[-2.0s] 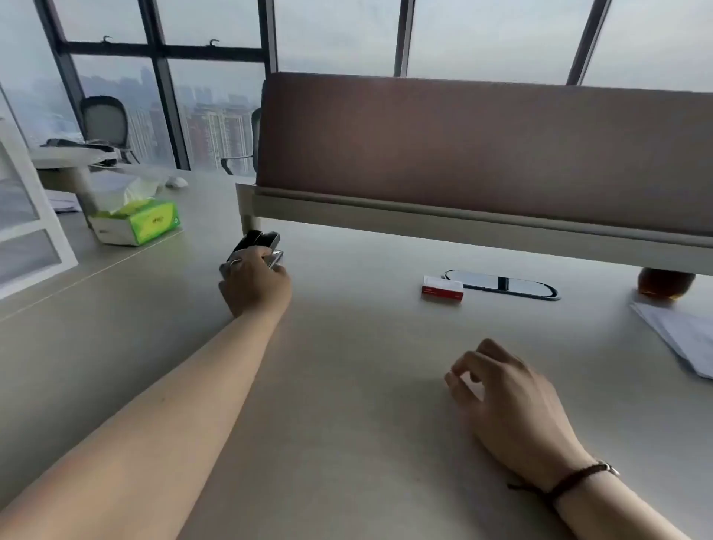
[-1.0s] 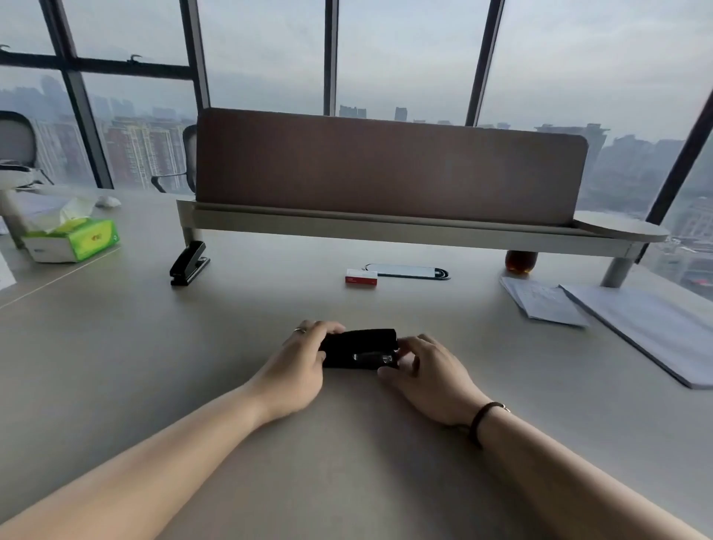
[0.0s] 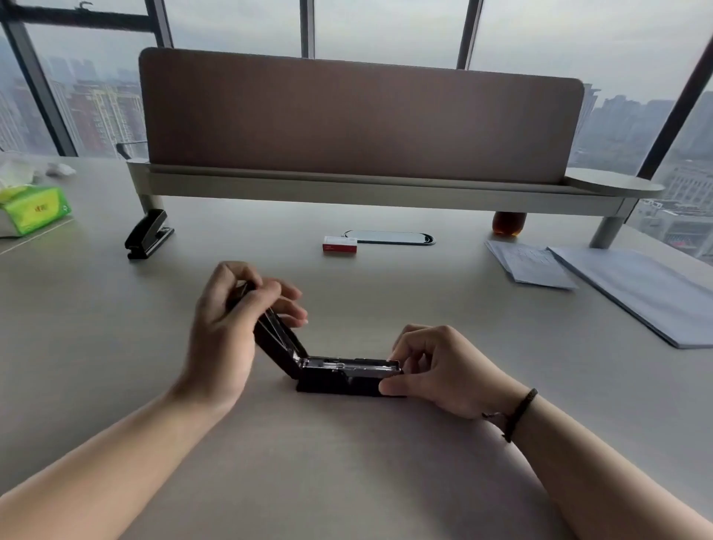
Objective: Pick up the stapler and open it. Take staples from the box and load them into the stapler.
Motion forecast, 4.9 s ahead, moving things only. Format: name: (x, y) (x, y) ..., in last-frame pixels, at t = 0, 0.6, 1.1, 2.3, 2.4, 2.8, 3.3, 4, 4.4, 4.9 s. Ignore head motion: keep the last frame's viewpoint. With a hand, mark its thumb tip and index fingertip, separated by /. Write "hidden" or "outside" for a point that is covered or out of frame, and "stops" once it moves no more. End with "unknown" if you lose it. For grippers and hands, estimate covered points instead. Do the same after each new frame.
red and white staple box: (340, 245) (340, 245) (340, 245) (367, 307) (367, 308) (369, 304) (369, 304) (369, 304) (370, 304) (360, 302)
small strip of staples: hidden hidden hidden hidden hidden hidden (334, 300) (334, 297) (329, 270) (341, 276)
left hand: (281, 288)/(262, 290) (266, 374)/(288, 357) (268, 305)/(282, 310) (353, 320)/(357, 295) (352, 319)/(357, 296) (339, 316)/(345, 292) (327, 299)/(326, 296) (332, 295)/(334, 293) (328, 273)/(327, 275) (337, 281)/(338, 283)
right hand: (379, 389)/(396, 378) (389, 387)/(406, 377) (386, 345)/(384, 333) (360, 317)/(366, 301) (361, 317)/(366, 300) (368, 313)/(369, 297) (370, 313)/(372, 298) (369, 313)/(372, 298) (368, 314)/(371, 297) (354, 312)/(356, 293)

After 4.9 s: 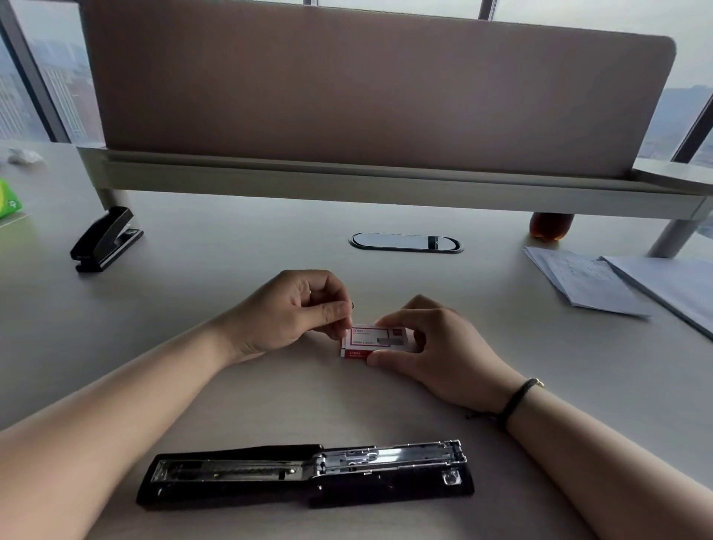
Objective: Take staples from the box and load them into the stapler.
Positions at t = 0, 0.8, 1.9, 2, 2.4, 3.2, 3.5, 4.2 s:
black stapler: (309, 474) (309, 474) (309, 474) (331, 471) (333, 474) (330, 477) stops
red and white staple box: (377, 342) hidden (385, 362) stops
small strip of staples: (351, 306) (423, 365) (473, 425) (464, 444) (452, 451) (451, 460) hidden hidden
left hand: (345, 311)/(346, 315) (419, 355)/(421, 363) (424, 468)/(411, 410) (426, 476)/(415, 435) (426, 477)/(426, 449) (422, 472)/(422, 447) stops
right hand: (368, 358)/(371, 326) (437, 375)/(441, 342) (468, 435)/(474, 432) (460, 451)/(465, 447) (452, 459)/(453, 450) (452, 471)/(452, 462) (461, 480)/(453, 449) (465, 499)/(444, 475)

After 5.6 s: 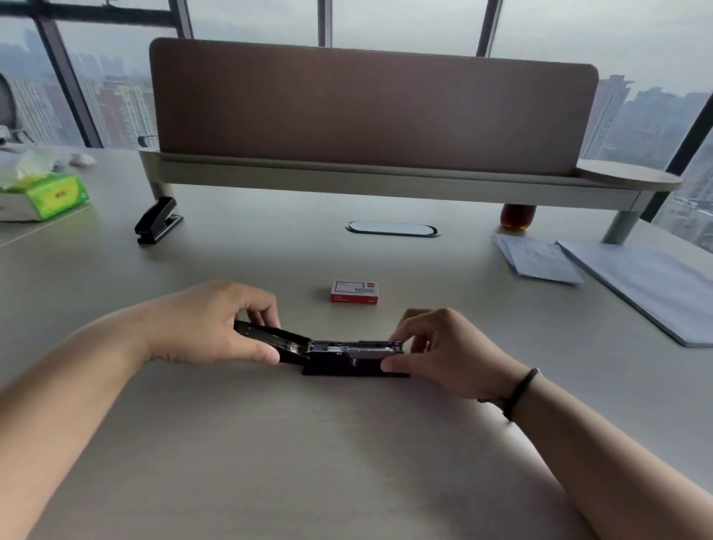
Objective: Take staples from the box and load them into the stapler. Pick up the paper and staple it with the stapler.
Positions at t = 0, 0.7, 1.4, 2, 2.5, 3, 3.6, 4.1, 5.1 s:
black stapler: (321, 353) (360, 351) (361, 352) (346, 356) stops
small white paper with rows of staples: (541, 259) (541, 259) (541, 259) (541, 259) (541, 259) (548, 254) (567, 229) (453, 323) (418, 369)
left hand: (283, 361)/(280, 344) (368, 352)/(371, 326) (366, 354)/(373, 330) (408, 287)/(403, 287) (512, 260)/(510, 262) (542, 265)/(520, 253) (529, 251)/(524, 235) (403, 319)/(402, 311) (432, 294)/(380, 313)
right hand: (381, 365)/(390, 359) (380, 367)/(388, 356) (391, 323)/(381, 340) (425, 303)/(414, 315) (542, 274)/(550, 265) (540, 275)/(544, 279) (598, 227)/(602, 233) (481, 324)/(468, 319) (439, 356)/(434, 331)

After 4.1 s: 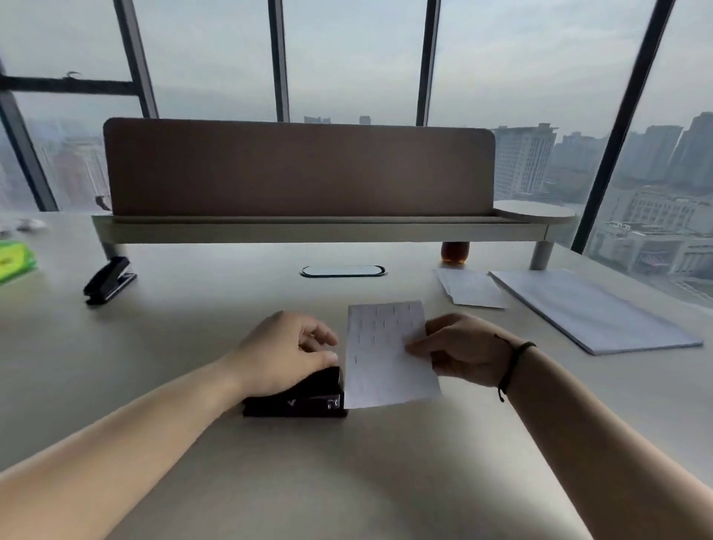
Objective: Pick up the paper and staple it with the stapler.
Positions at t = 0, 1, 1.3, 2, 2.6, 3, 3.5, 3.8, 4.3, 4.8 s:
black stapler: (296, 396) (296, 403) (299, 403) (303, 404) (305, 408) (307, 408) (310, 408) (311, 410) (288, 397) (288, 397)
small white paper with rows of staples: (389, 354) (360, 401) (361, 401) (360, 402) (361, 402) (363, 404) (365, 403) (365, 402) (364, 394) (359, 360)
left hand: (338, 355)/(338, 348) (364, 329)/(317, 351) (366, 330)/(314, 356) (361, 339)/(319, 359) (357, 334)/(324, 369) (351, 341)/(334, 345) (338, 351)/(332, 351) (335, 358)/(330, 348) (313, 296)/(299, 333) (299, 393)/(291, 334)
right hand: (411, 352)/(402, 349) (376, 387)/(372, 363) (374, 388)/(371, 362) (372, 389)/(370, 362) (372, 388)/(369, 360) (366, 348)/(371, 342) (370, 370)/(371, 337) (367, 383)/(371, 332) (360, 392)/(360, 322) (362, 357)/(338, 322)

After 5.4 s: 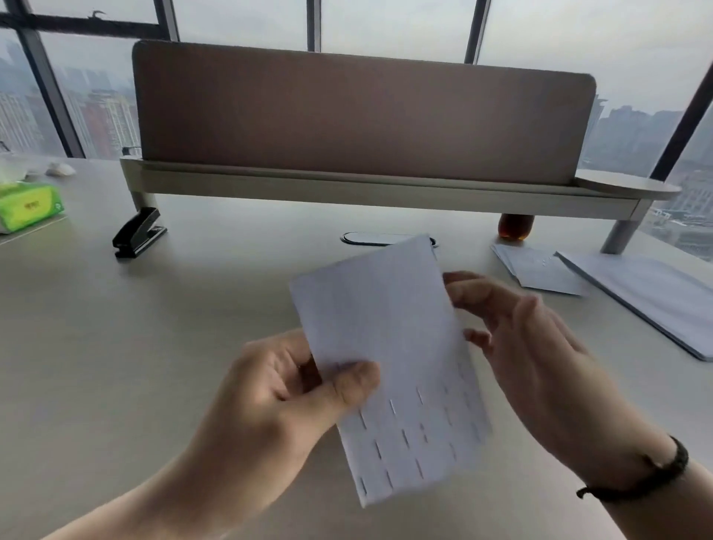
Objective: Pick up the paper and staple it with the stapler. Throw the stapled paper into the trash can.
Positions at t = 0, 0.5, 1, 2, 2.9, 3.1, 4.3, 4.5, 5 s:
small white paper with rows of staples: (390, 367) (404, 413) (408, 419) (398, 407) (415, 382) (402, 351) hidden outside outside
left hand: (384, 383)/(390, 376) (383, 394)/(415, 386) (371, 412)/(414, 399) (377, 411)/(407, 388) (361, 378)/(376, 382) (365, 367)/(359, 369) unknown
right hand: (525, 301)/(435, 304) (404, 395)/(372, 384) (400, 398)/(372, 393) (397, 396)/(367, 383) (421, 372)/(392, 357) (430, 354)/(425, 347) unknown

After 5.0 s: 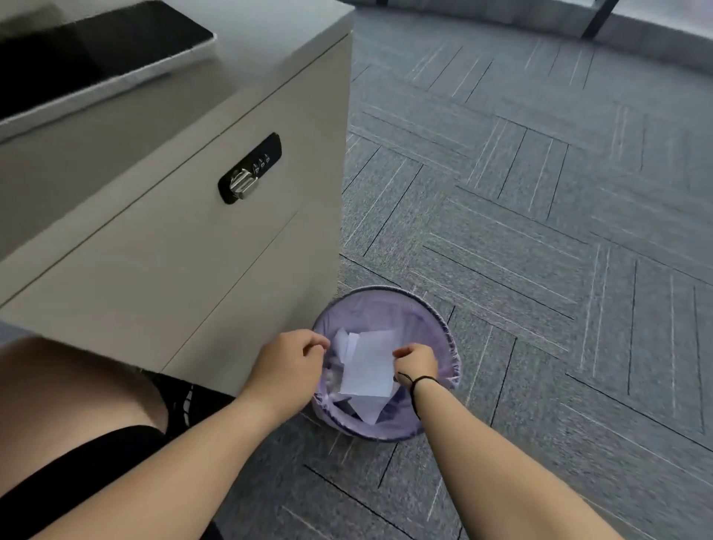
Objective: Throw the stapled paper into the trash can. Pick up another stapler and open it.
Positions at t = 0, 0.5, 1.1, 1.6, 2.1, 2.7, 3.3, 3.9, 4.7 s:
small white paper with rows of staples: (370, 363) (355, 373) (355, 373) hidden hidden hidden hidden hidden hidden
right hand: (399, 365)/(389, 358) (365, 342)/(363, 339) unknown

